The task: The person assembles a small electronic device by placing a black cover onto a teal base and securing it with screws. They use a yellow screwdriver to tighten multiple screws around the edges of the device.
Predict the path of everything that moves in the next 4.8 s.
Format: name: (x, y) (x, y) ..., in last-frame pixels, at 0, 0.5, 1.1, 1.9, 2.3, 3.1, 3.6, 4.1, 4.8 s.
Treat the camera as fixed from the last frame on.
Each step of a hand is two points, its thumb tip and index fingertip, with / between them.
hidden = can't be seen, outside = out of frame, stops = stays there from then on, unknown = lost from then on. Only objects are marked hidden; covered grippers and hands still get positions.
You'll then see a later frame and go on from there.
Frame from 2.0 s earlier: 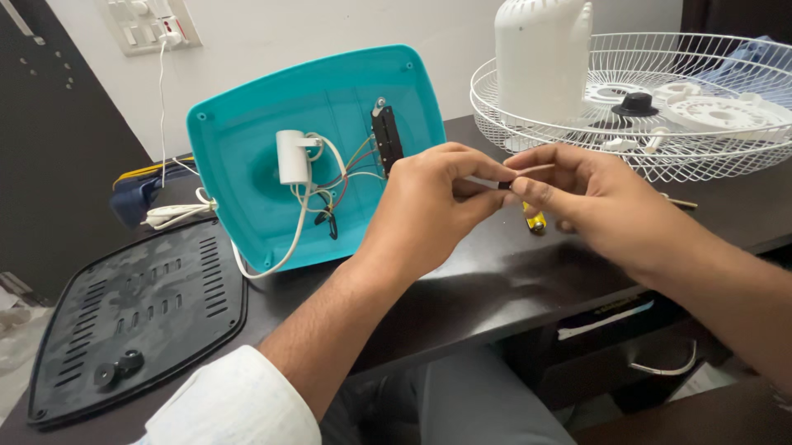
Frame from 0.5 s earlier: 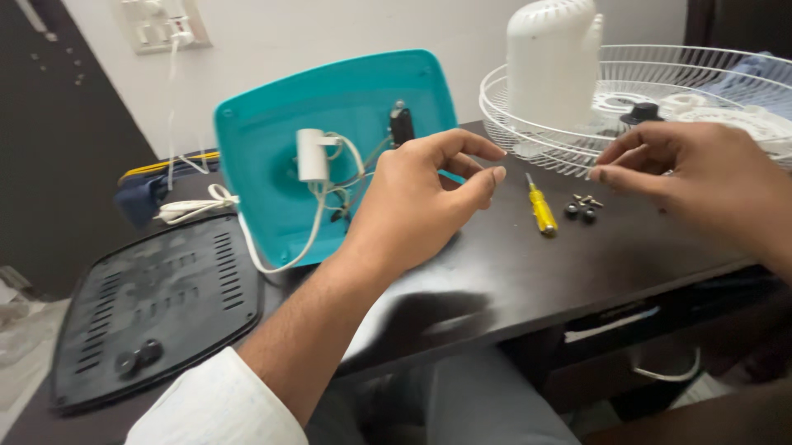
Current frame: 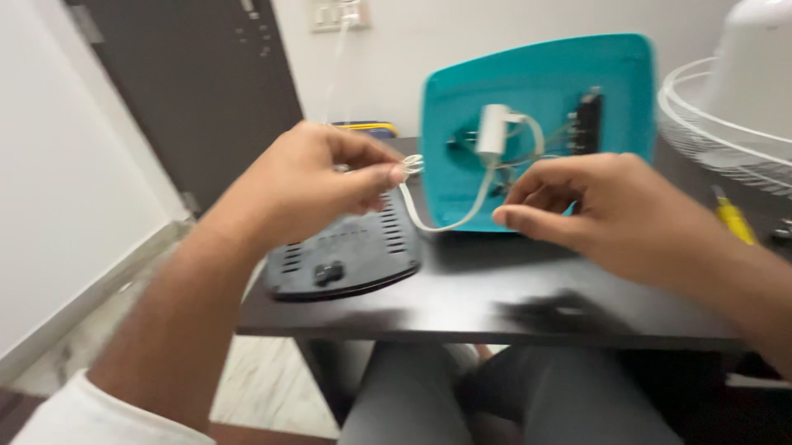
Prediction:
black rubber foot: (322, 274) (322, 274) (337, 276) (353, 244) (518, 238) (728, 254) (762, 261) (771, 240) outside
black rubber foot: (335, 271) (335, 271) (349, 271) (435, 227) (710, 228) outside outside outside outside
left hand: (394, 180)/(392, 175) (337, 277)/(334, 245) (344, 282)/(349, 262) (360, 253)/(351, 244) (515, 252)/(504, 240) (697, 266)/(681, 250) (727, 274)/(705, 255) (739, 255)/(712, 237) (766, 241)/(770, 219)
right hand: (497, 220)/(510, 215) (362, 256)/(365, 237) (351, 277)/(350, 259) (448, 232)/(442, 220) (720, 237)/(718, 224) outside outside outside outside/(761, 234)

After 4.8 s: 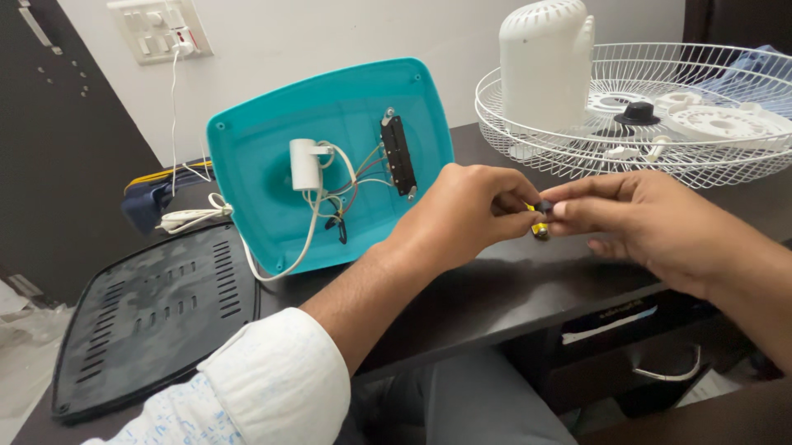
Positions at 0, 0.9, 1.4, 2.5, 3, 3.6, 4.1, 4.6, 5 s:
black vented cover: (158, 309) (158, 309) (158, 309) (198, 304) outside (365, 188) (455, 115) (454, 136) (400, 145)
white power cord: (208, 214) (208, 214) (208, 214) (208, 214) (208, 214) (207, 224) (206, 233) (213, 229) (206, 220)
black rubber foot: (544, 209) (634, 201) (639, 208) hidden hidden hidden hidden hidden hidden
left hand: (534, 219)/(536, 199) (541, 208)/(541, 198) (540, 207)/(536, 197) (99, 341)/(82, 330) outside (185, 280)/(131, 242) (290, 292)/(271, 293) (205, 231)/(197, 231) (225, 244)/(216, 239)
right hand: (560, 203)/(544, 209) (640, 203)/(636, 196) (645, 211)/(636, 195) (408, 242)/(429, 245) (351, 233)/(362, 247) (505, 141)/(503, 200) (535, 91)/(532, 99) (542, 93)/(535, 89) (494, 96)/(488, 93)

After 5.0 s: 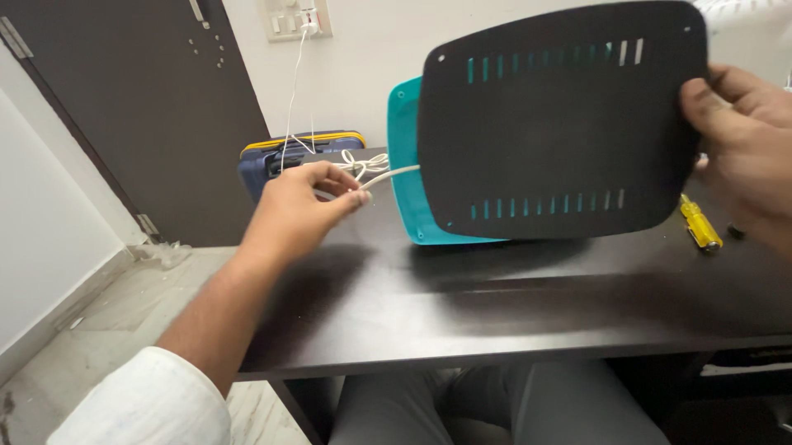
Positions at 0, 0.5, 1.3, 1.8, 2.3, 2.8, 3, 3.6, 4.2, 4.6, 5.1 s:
black vented cover: (557, 126) (513, 140) (513, 144) (505, 140) (502, 148) (505, 151) (508, 153) (486, 142) (494, 143) (501, 156) (500, 158)
teal fan base: (406, 158) (406, 158) (406, 158) (411, 211) (607, 46) hidden hidden hidden hidden hidden hidden
white power cord: (361, 171) (328, 165) stops
left hand: (364, 197)/(352, 192) (412, 176)/(393, 126) (418, 160)/(394, 99) (413, 131)/(393, 72) (404, 130)/(390, 73) (405, 141)/(384, 81) (414, 145)/(385, 83) (411, 137)/(358, 74) (424, 148)/(375, 74) (421, 143)/(382, 78) (418, 148)/(378, 90)
right hand: (687, 83)/(669, 81) (630, 105)/(612, 100) (612, 106)/(623, 95) (611, 77)/(612, 70) (615, 68)/(571, 81) (628, 60)/(581, 85) (641, 59)/(587, 89) (554, 157)/(574, 117) (573, 131)/(608, 70) (562, 129)/(612, 44) (570, 117)/(615, 47)

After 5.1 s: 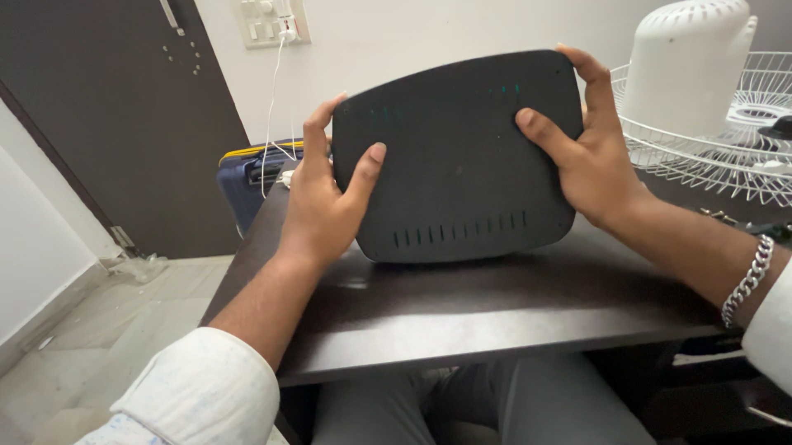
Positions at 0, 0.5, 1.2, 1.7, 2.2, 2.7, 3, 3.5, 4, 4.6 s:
black rubber foot with screw: hidden hidden hidden hidden hidden (687, 229) (685, 226) (626, 118) (558, 81) (558, 71)
left hand: (381, 154)/(340, 98) (459, 146)/(426, 60) (502, 127)/(496, 43) (513, 101)/(499, 37) (540, 105)/(497, 56) (538, 104)/(493, 50) (536, 102)/(492, 49) (541, 105)/(499, 49) stops
right hand: (525, 121)/(562, 54) (530, 125)/(566, 60) (526, 210)/(575, 75) (521, 232)/(539, 121) (547, 205)/(552, 173) (709, 214)/(710, 207) (693, 230)/(691, 223) (641, 126)/(649, 116) (571, 85)/(571, 78) (564, 71)/(570, 78)

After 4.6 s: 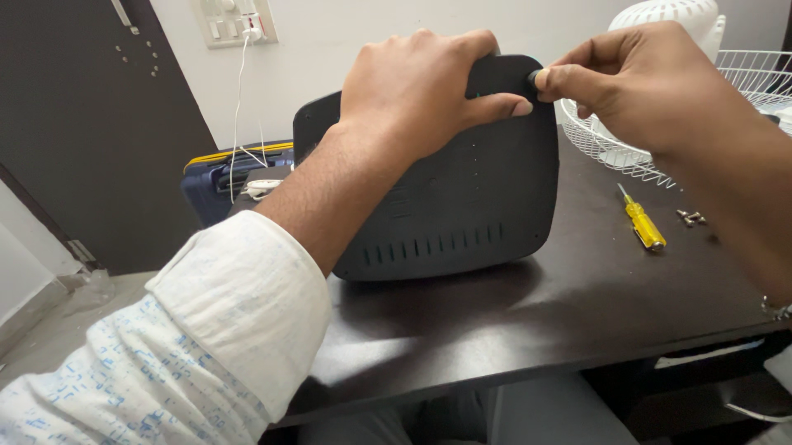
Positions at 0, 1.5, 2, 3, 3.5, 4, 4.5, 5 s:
yellow screwdriver: (642, 221) (642, 221) (642, 221) (694, 43) (654, 105) (670, 68) (645, 58) (615, 67)
left hand: (523, 112)/(480, 59) (536, 99)/(534, 66) (528, 99)/(531, 70) (530, 91)/(537, 60) (535, 91)/(540, 60) (531, 91)/(538, 66) (549, 89)/(543, 72) (546, 89)/(538, 75)
right hand: (542, 80)/(548, 86) (547, 83)/(537, 77) (597, 207)/(637, 189) (645, 85)/(655, 50) (591, 72)/(569, 101) (623, 28)/(577, 83) (581, 31)/(574, 69) (628, 85)/(631, 11)

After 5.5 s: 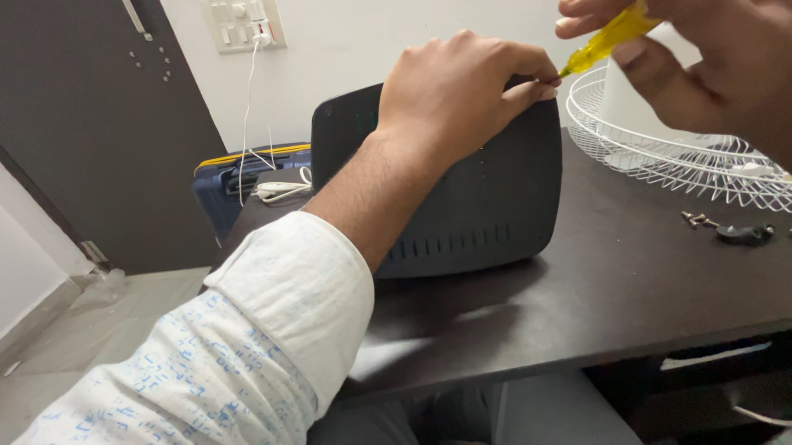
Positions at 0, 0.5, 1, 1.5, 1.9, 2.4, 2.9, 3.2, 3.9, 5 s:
yellow screwdriver: (606, 41) (579, 82) (592, 70) (607, 52) (581, 86) (582, 86) (605, 86) (599, 93) (595, 96) (598, 90)
left hand: (551, 92)/(543, 76) (549, 91)/(544, 74) (550, 88)/(545, 72) (547, 92)/(545, 73) (546, 94)/(544, 78) (546, 92)/(545, 76) (543, 98)/(544, 44) (550, 95)/(544, 77) stops
right hand: (620, 39)/(608, 21) (604, 90)/(591, 57) (593, 78)/(617, 26) (602, 80)/(626, 36) (596, 125)/(617, 86) (587, 116)/(609, 81) (616, 92)/(618, 51) (582, 122)/(602, 73) (582, 125)/(630, 70) (588, 117)/(621, 65)

